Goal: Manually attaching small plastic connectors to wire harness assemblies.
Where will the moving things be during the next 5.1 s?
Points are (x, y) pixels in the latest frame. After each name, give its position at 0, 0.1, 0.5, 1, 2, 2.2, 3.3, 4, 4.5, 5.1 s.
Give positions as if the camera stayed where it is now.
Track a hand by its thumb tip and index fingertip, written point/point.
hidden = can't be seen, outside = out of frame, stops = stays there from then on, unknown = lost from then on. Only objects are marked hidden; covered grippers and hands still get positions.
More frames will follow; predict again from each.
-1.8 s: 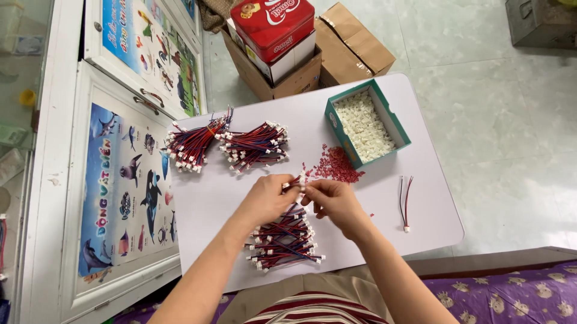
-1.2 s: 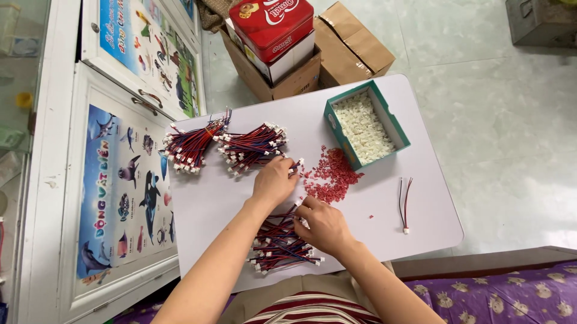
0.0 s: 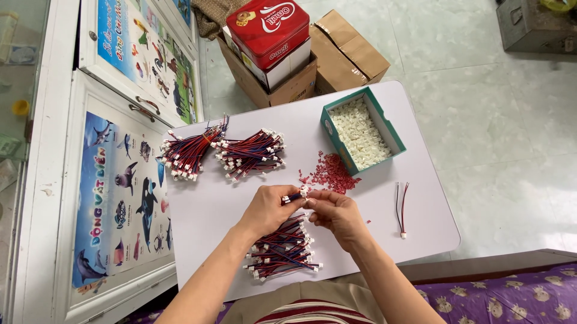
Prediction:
bunch of red and blue wire harnesses with white connectors: (295, 196) (295, 197) (290, 195) (281, 183) (274, 182) (284, 173) (301, 187) (291, 197) (289, 200) (291, 188)
left hand: (303, 201)/(302, 194) (303, 200)/(300, 194) (304, 200)/(303, 199) (288, 186)/(286, 190) (282, 190)/(278, 187) (290, 179)/(284, 172) (310, 194)/(305, 182) (301, 204)/(298, 197) (298, 207)/(301, 197) (307, 201)/(301, 194)
right hand: (313, 200)/(310, 197) (313, 198)/(309, 204) (313, 196)/(311, 202) (302, 203)/(303, 200) (318, 218)/(316, 211) (317, 219)/(317, 216) (320, 192)/(315, 196) (314, 201)/(310, 205) (311, 199)/(308, 203) (307, 201)/(303, 205)

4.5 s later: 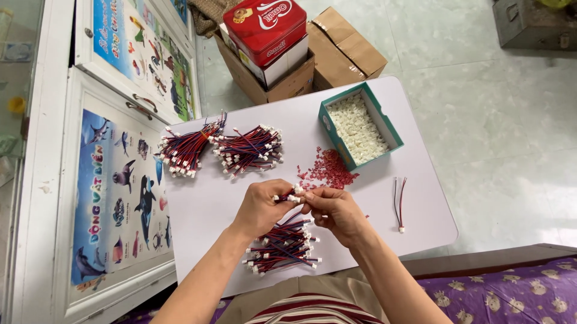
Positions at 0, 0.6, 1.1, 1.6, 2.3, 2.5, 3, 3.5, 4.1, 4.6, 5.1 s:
bunch of red and blue wire harnesses with white connectors: (288, 196) (289, 185) (294, 179) (297, 177) (299, 178) (298, 181) (296, 185) (298, 191) (294, 186) (291, 182) (297, 156)
single red and blue wire harness: hidden hidden (296, 223) (299, 209) hidden hidden hidden hidden hidden hidden hidden
left hand: (297, 203)/(300, 193) (305, 197)/(299, 190) (298, 186)/(290, 181) (297, 184)/(293, 177) (310, 180)/(304, 186) (311, 186)/(309, 182) (308, 193)/(307, 188) (308, 196)/(306, 191) (308, 193)/(306, 189) (293, 185)/(293, 185) (290, 162)/(287, 157)
right hand: (310, 195)/(307, 199) (306, 197)/(302, 201) (313, 222)/(314, 215) (313, 196)/(312, 199) (314, 186)/(310, 192) (316, 184)/(311, 193) (317, 191)/(314, 190) (318, 191)/(314, 197) (317, 189)/(314, 194) (313, 208)/(313, 205) (316, 222)/(317, 219)

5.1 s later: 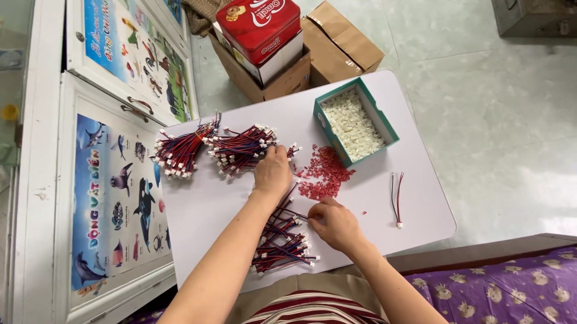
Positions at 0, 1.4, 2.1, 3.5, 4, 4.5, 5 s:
bunch of red and blue wire harnesses with white connectors: (290, 155) (283, 193) (264, 191) (305, 187) (275, 183) (283, 176) (284, 179)
single red and blue wire harness: hidden hidden hidden (291, 220) (300, 228) (303, 226) (297, 228)
left hand: (284, 161)/(281, 155) (301, 197)/(294, 199) (270, 197)/(268, 196) (294, 195)/(316, 177) (281, 191)/(275, 184) (288, 183)/(284, 174) (285, 185)/(283, 181)
right hand: (311, 221)/(312, 217) (308, 192)/(304, 198) (290, 214)/(289, 204) (320, 207)/(313, 210) (326, 216)/(320, 217) (327, 214)/(322, 213) (316, 208)/(311, 212)

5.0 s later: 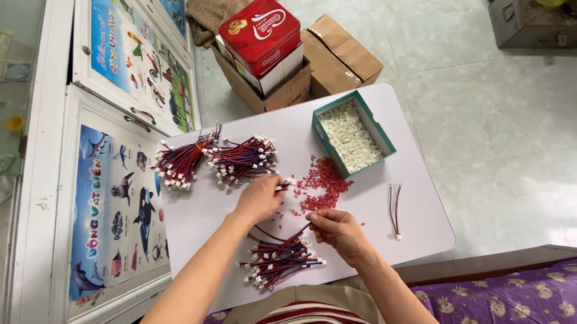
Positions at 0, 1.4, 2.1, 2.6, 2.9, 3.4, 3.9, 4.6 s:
bunch of red and blue wire harnesses with white connectors: (282, 186) (284, 213) (277, 209) (259, 202) (266, 209) (266, 209) (260, 206) (282, 219)
left hand: (283, 192)/(281, 188) (292, 217)/(294, 208) (292, 215)/(296, 212) (267, 205)/(270, 209) (270, 216)/(263, 210) (275, 217)/(270, 215) (281, 214)/(284, 211) (294, 227)/(291, 220)
right hand: (314, 215)/(308, 219) (305, 211)/(302, 208) (302, 210)/(295, 214) (305, 218)/(304, 215) (309, 226)/(303, 227) (314, 227)/(308, 225) (306, 233)/(305, 227) (303, 225)/(302, 221)

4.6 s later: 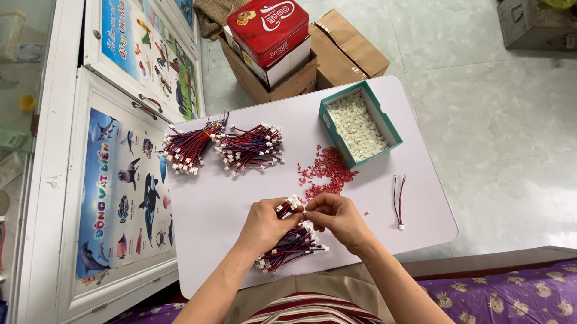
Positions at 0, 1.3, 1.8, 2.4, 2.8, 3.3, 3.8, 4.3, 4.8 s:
bunch of red and blue wire harnesses with white connectors: (288, 208) (282, 203) (236, 208) (284, 194) (285, 193) (282, 193) (282, 196) (277, 196) (282, 192)
left hand: (299, 215)/(297, 209) (298, 212)/(300, 209) (249, 209)/(257, 209) (281, 201)/(280, 192) (288, 202)/(281, 193) (296, 197)/(289, 193) (280, 203)/(278, 199) (279, 204)/(274, 197) (292, 197)/(286, 197)
right hand: (308, 214)/(307, 211) (303, 210)/(302, 218) (307, 221)/(303, 217) (309, 212)/(306, 211) (309, 213)/(306, 209) (302, 197)/(298, 202) (307, 214)/(304, 214) (301, 207)/(300, 212) (301, 203)/(300, 209)

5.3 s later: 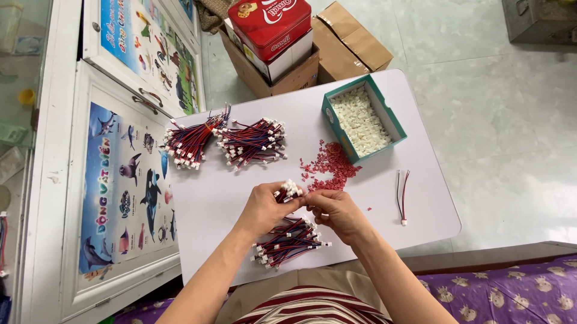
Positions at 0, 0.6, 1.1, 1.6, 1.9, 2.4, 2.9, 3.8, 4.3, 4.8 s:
bunch of red and blue wire harnesses with white connectors: (287, 193) (289, 198) (285, 191) (276, 188) (289, 193) (276, 187) (282, 196) (278, 194) (265, 190) (286, 201)
left hand: (303, 200)/(300, 196) (296, 205)/(296, 197) (296, 205)/(292, 199) (279, 196)/(273, 192) (288, 200)/(283, 193) (294, 201)/(291, 200) (298, 205)/(296, 200) (293, 204)/(296, 201) (266, 199)/(268, 196) (284, 216)/(285, 201)
right hand: (309, 197)/(305, 203) (307, 200)/(304, 206) (300, 202)/(297, 208) (288, 236)/(287, 231) (292, 226)/(291, 219) (303, 200)/(299, 203) (303, 204)/(305, 190) (304, 201)/(299, 205) (312, 245)/(316, 232) (307, 216)/(308, 214)

